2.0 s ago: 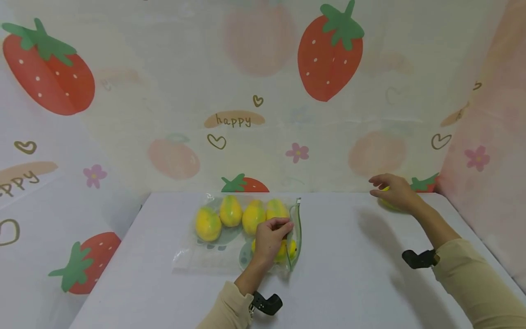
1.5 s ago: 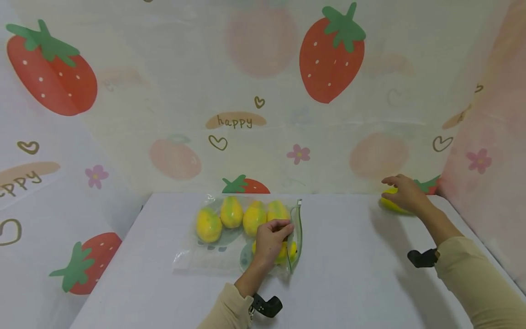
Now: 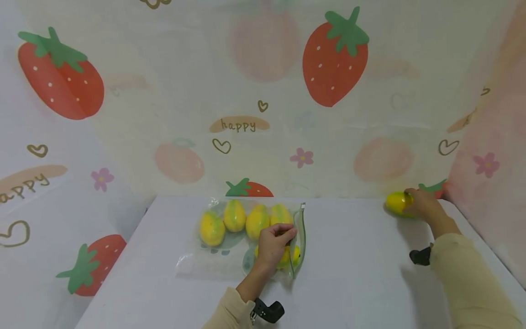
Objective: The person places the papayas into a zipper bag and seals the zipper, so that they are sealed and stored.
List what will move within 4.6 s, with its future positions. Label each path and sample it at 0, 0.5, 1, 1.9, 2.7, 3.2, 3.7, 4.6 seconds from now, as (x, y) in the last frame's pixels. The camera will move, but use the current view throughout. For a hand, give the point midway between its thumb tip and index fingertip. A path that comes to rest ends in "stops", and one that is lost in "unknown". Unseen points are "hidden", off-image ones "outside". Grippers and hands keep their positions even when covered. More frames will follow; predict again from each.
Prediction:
yellow-green papaya: (404, 205) (404, 204) (403, 205) (397, 211) (380, 225) (363, 230) (349, 231) (329, 239)
right hand: (393, 198) (391, 199) (394, 200) (387, 204) (369, 218) (355, 222) (342, 224) (323, 233)

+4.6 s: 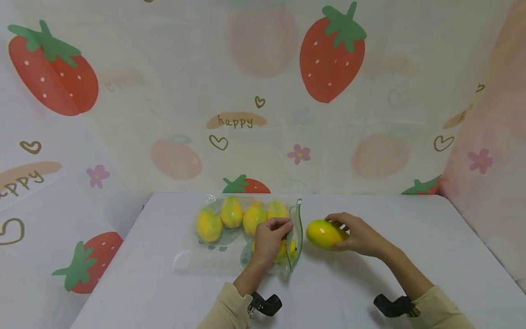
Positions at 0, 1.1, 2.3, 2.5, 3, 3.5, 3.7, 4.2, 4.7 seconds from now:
yellow-green papaya: (326, 235) (302, 248) (291, 250) (287, 250) (270, 250) stops
yellow-green papaya: (276, 249) (256, 247) (244, 247) (241, 248) (225, 248) stops
right hand: (319, 229) (295, 239) (298, 241) (296, 240) (287, 245) (291, 242) (292, 237) (299, 225) (304, 213)

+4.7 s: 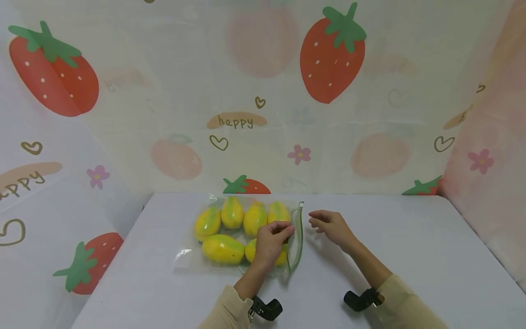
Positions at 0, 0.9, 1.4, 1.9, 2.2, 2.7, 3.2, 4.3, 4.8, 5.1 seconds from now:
left hand: (289, 220) (289, 221) (291, 224) (297, 237) (296, 250) (300, 227) (295, 196) stops
right hand: (304, 214) (297, 203) stops

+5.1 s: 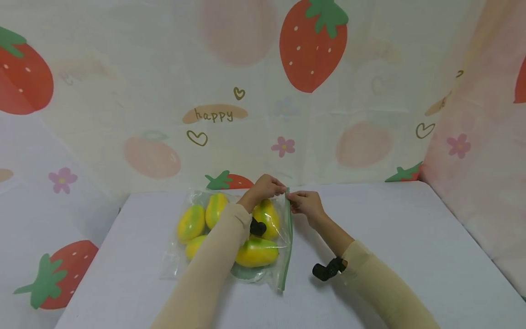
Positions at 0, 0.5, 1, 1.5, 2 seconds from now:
left hand: (281, 187) (279, 183) (276, 180) (271, 180) unknown
right hand: (282, 195) (283, 226) (285, 266) (296, 269) unknown

